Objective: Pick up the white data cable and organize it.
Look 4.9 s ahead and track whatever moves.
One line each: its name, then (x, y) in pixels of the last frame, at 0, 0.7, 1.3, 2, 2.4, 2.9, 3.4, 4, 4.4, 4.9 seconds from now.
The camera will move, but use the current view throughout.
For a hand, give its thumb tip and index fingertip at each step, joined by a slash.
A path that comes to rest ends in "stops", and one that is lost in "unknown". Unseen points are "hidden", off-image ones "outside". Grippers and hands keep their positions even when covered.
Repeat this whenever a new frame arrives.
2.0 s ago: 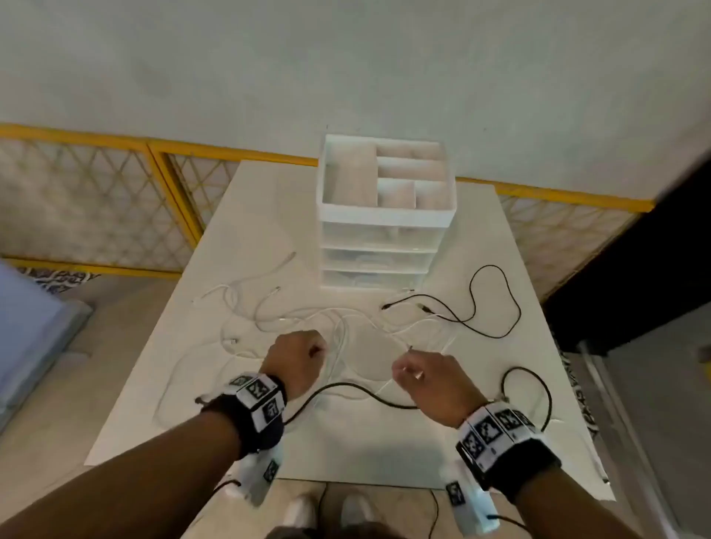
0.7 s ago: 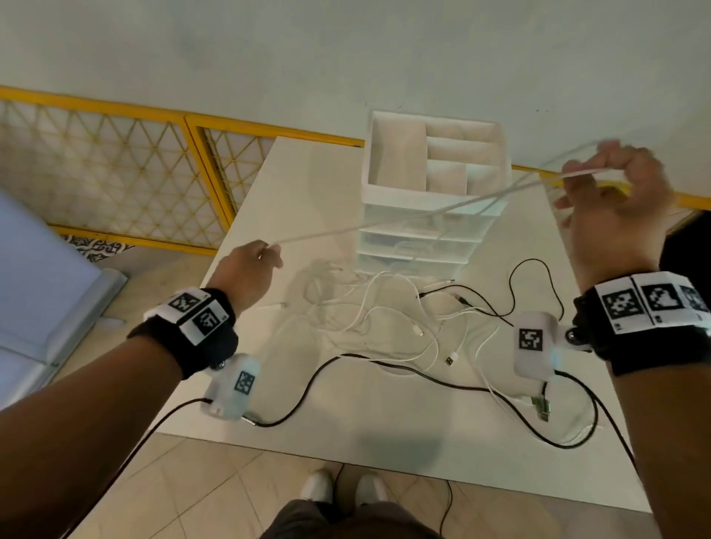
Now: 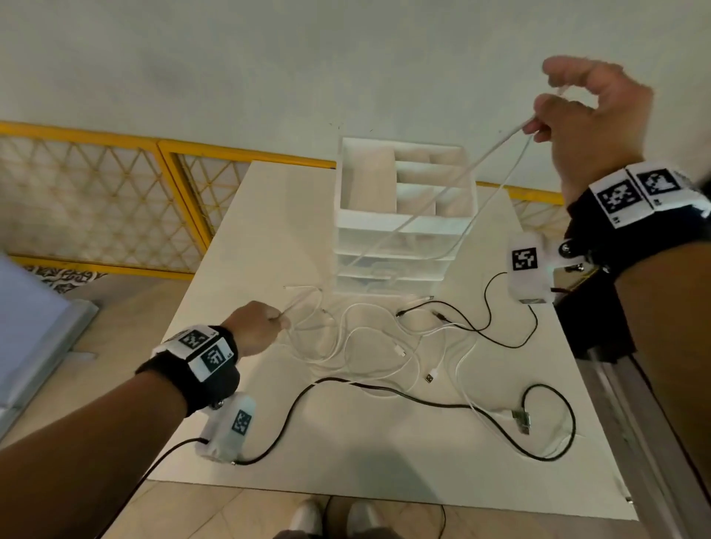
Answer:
white data cable bunch: (455, 183) (391, 279) (370, 262) (356, 286) (337, 337) (416, 229) (402, 263) (414, 219) (416, 233) (387, 267)
left hand: (284, 316)/(288, 333) (289, 324)/(292, 348) (327, 289)/(335, 298) (273, 325)/(282, 333) (326, 351)/(318, 339) (286, 274)/(281, 296) (402, 250)/(401, 264) (313, 254)/(314, 277) (310, 299)/(320, 310) (386, 263)/(378, 292)
right hand: (546, 101)/(547, 65) (544, 162)/(541, 155) (483, 255)/(479, 242) (398, 318)/(408, 263) (353, 334)/(356, 337) (566, 188)/(559, 192) (424, 233)/(425, 211) (516, 162)/(518, 149) (518, 138)/(507, 107) (421, 274)/(411, 229)

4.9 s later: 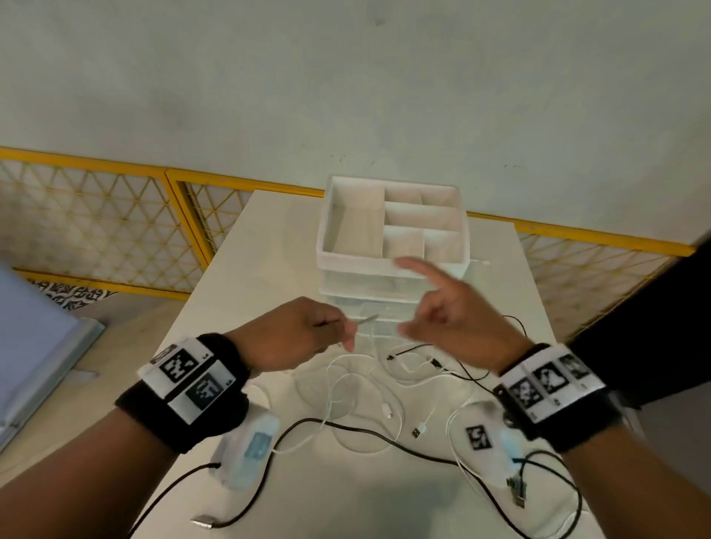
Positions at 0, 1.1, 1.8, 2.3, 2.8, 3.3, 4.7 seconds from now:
white data cable bunch: (361, 322) (343, 355) (346, 335) (358, 332) (377, 260) (385, 266) (450, 319)
left hand: (358, 320)/(349, 351) (297, 338)/(278, 357) (291, 307)/(301, 331) (352, 308)/(343, 340) (271, 207)/(293, 245) (234, 257)/(244, 291) (338, 388)/(324, 405)
right hand: (399, 330)/(390, 280) (445, 400)/(458, 366) (414, 393)/(402, 396) (339, 335)/(366, 323) (422, 318)/(434, 338) (492, 250)/(499, 275) (584, 168)/(570, 145)

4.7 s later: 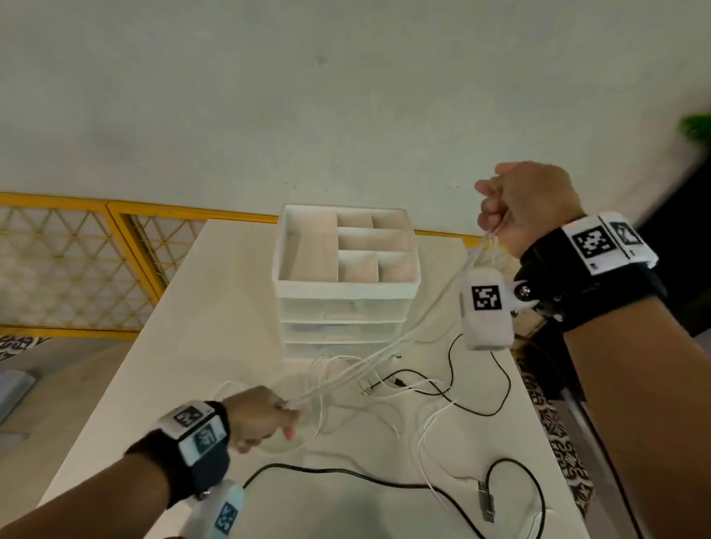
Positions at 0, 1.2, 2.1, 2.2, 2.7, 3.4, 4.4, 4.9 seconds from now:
white data cable bunch: (405, 337) (366, 365) (341, 347) (342, 349) (351, 297) (371, 334) (343, 363) (356, 328)
left hand: (302, 418)/(289, 438) (297, 341)/(293, 379) (266, 324)/(268, 346) (256, 321)/(262, 342) (300, 311)/(311, 336) (291, 365)/(290, 390) (334, 341)/(321, 381) (261, 390)/(240, 417)
right hand: (507, 192)/(492, 173) (451, 295)/(455, 292) (357, 418)/(370, 377) (378, 418)/(367, 375) (412, 260)/(400, 257) (503, 250)/(495, 250) (325, 385)/(332, 375) (432, 289)/(427, 284)

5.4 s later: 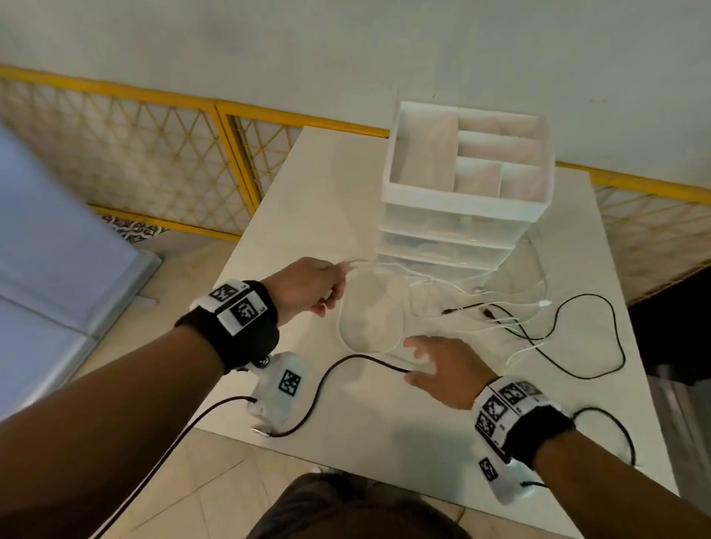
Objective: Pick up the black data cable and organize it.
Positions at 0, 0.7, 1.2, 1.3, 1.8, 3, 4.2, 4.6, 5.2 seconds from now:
white data cable bunch: (433, 280) (421, 264) (500, 243) (492, 273) (464, 238) (468, 262) (428, 257) (446, 224) (407, 173)
thick black data cable: (400, 370) (527, 168) (527, 216) (540, 224) (435, 265) (527, 185) (448, 250) (452, 213) (450, 211)
left hand: (349, 265)/(340, 291) (365, 251)/(363, 279) (494, 238)/(484, 268) (468, 258)/(456, 285) (413, 217)/(406, 242) (401, 228)/(398, 262) (364, 335)/(343, 323) (451, 229)/(453, 232) (401, 101)/(393, 168)
right hand: (404, 375)/(403, 351) (530, 181)/(520, 197) (584, 129)/(592, 133) (649, 125)/(665, 116) (501, 230)/(519, 200) (637, 124)/(643, 104) (487, 255)/(482, 255) (449, 221)/(467, 212) (474, 272)/(493, 305)

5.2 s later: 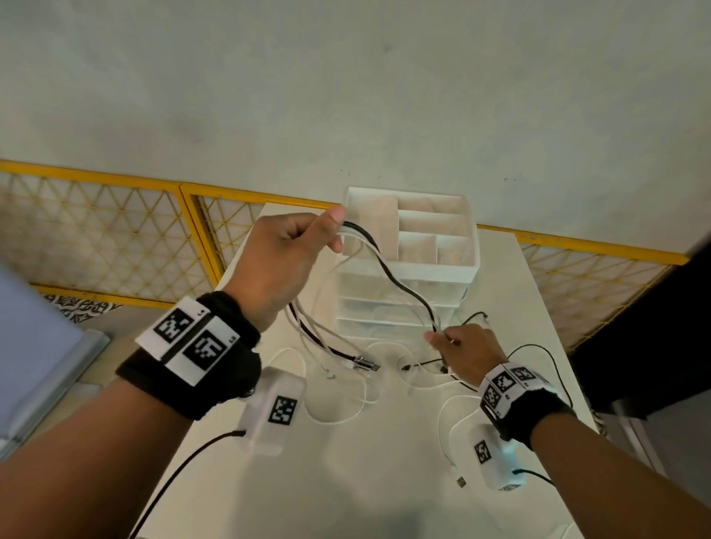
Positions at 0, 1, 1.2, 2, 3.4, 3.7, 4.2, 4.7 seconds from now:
white data cable bunch: (350, 256) (349, 290) (360, 284) (378, 292) (354, 244) (382, 251) (423, 253) (417, 263)
thick black data cable: (394, 280) (354, 318) (377, 307) (404, 315) (370, 275) (384, 296) (429, 237) (437, 255)
left hand: (340, 203)/(338, 252) (335, 217)/(337, 258) (361, 244)/(367, 271) (371, 263)/(351, 293) (311, 167)/(311, 213) (376, 209)/(362, 249) (344, 261)/(324, 312) (323, 304)/(310, 337)
right hand: (426, 331)/(446, 360) (405, 321)/(405, 276) (347, 278)/(365, 273) (374, 278)/(385, 280) (456, 331)/(468, 285) (356, 257)/(371, 276) (493, 229)/(496, 242) (529, 195)/(522, 172)

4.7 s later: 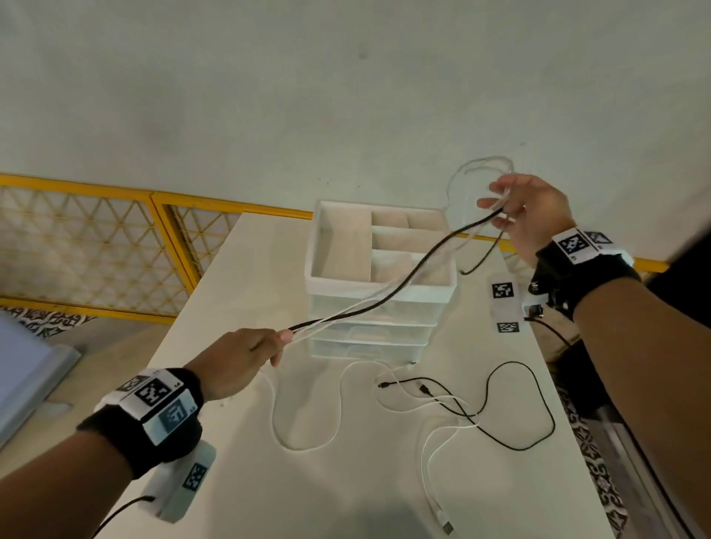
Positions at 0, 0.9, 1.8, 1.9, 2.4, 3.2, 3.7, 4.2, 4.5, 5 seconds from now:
white data cable bunch: (389, 287) (366, 356) (374, 371) (372, 366) (378, 330) (360, 309) (356, 356) (352, 361) (369, 344) (372, 374)
thick black data cable: (409, 278) (372, 347) (358, 396) (355, 395) (366, 328) (335, 354) (320, 389) (340, 378) (375, 335) (360, 385)
long white USB cable: (439, 417) (439, 417) (408, 421) (393, 432) (323, 390) (416, 363) (456, 260) (407, 436) (414, 422) (417, 442)
left hand: (287, 332)/(273, 368) (357, 354)/(342, 380) (304, 332)/(296, 362) (306, 327)/(294, 358) (328, 315)/(330, 350) (270, 254)/(273, 288) (288, 303)/(261, 333) (335, 336)/(296, 354) (323, 346)/(311, 387) (299, 372)/(276, 387)
right hand: (505, 213)/(498, 189) (370, 361)/(382, 367) (389, 442)/(411, 464) (390, 408)/(406, 431) (316, 377)/(318, 382) (430, 360)/(430, 380) (488, 214)/(496, 201) (365, 368)/(362, 308) (401, 342)/(414, 350) (440, 419)/(432, 402)

